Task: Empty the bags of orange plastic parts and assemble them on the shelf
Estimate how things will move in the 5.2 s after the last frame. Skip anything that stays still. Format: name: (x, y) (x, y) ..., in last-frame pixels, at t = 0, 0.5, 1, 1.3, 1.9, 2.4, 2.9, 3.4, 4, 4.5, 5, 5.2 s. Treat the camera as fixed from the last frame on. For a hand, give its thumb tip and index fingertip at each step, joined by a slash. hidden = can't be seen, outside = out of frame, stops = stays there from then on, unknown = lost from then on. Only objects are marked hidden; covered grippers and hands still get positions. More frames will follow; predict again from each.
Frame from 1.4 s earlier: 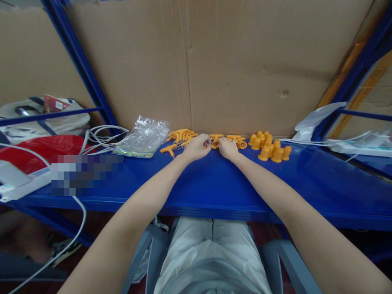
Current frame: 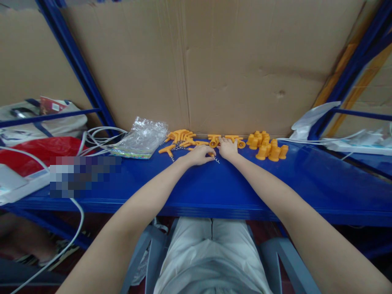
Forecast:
orange T-handle corkscrew: (211, 155) (211, 156) (212, 156) (212, 156) (214, 156) (213, 152) (211, 148) (212, 147) (207, 145) stops
orange plastic sleeve cap: (262, 153) (262, 153) (262, 153) (262, 153) (247, 155) (244, 150) (237, 148) (228, 147) (223, 146) stops
left hand: (211, 158)/(214, 157) (210, 159)/(214, 157) (209, 159)/(215, 155) (208, 159)/(214, 153) (207, 157)/(212, 153) (205, 156)/(209, 151) (204, 153)/(208, 147) (207, 150)/(209, 144) (205, 149)/(206, 144) (207, 148)/(206, 144) (210, 147)/(206, 143) (211, 147)/(206, 143)
right hand: (218, 145)/(218, 137) (218, 145)/(218, 138) (244, 138)/(240, 135) (260, 139)/(257, 139) (242, 154)/(245, 154) (242, 154)/(240, 150) (237, 152)/(228, 146) (227, 150)/(221, 144) (224, 145)/(224, 143) (226, 149)/(225, 140) (224, 143)/(227, 147) (225, 137)/(227, 150)

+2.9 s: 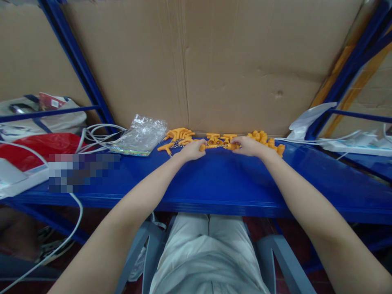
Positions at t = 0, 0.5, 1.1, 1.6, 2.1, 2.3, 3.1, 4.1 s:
orange plastic sleeve cap: (235, 146) (225, 146) (221, 144) (222, 143) (221, 144) (222, 144) (221, 143) (226, 137)
left hand: (202, 152)/(206, 145) (206, 149)/(208, 143) (203, 147)/(204, 143) (205, 147)/(204, 142) (208, 146)/(204, 141) (209, 145)/(204, 141) (209, 145)/(204, 141) (205, 142)/(206, 133)
right hand: (235, 151)/(226, 145) (225, 149)/(220, 142) (222, 144)/(222, 142) (223, 148)/(223, 139) (222, 142)/(225, 146) (223, 136)/(225, 149) (221, 140)/(222, 146) (225, 132)/(229, 138)

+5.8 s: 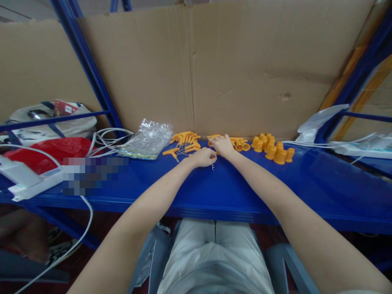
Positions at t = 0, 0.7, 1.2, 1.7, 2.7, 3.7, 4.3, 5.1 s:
orange T-handle corkscrew: (213, 158) (213, 158) (218, 158) (218, 158) (216, 151) (214, 149) stops
orange plastic sleeve cap: (271, 154) (271, 154) (270, 154) (251, 153) (241, 150) (233, 148) (232, 148) (230, 148)
left hand: (213, 158)/(214, 161) (207, 157)/(217, 154) (212, 157)/(215, 156) (212, 159)/(214, 156) (210, 154)/(211, 149) (211, 153)/(213, 147) stops
right hand: (212, 144)/(209, 139) (250, 136)/(248, 133) (264, 150)/(265, 148) (249, 153)/(249, 149) (243, 153)/(237, 149) (233, 152)/(228, 143) (230, 150)/(230, 148) (231, 146)/(234, 150)

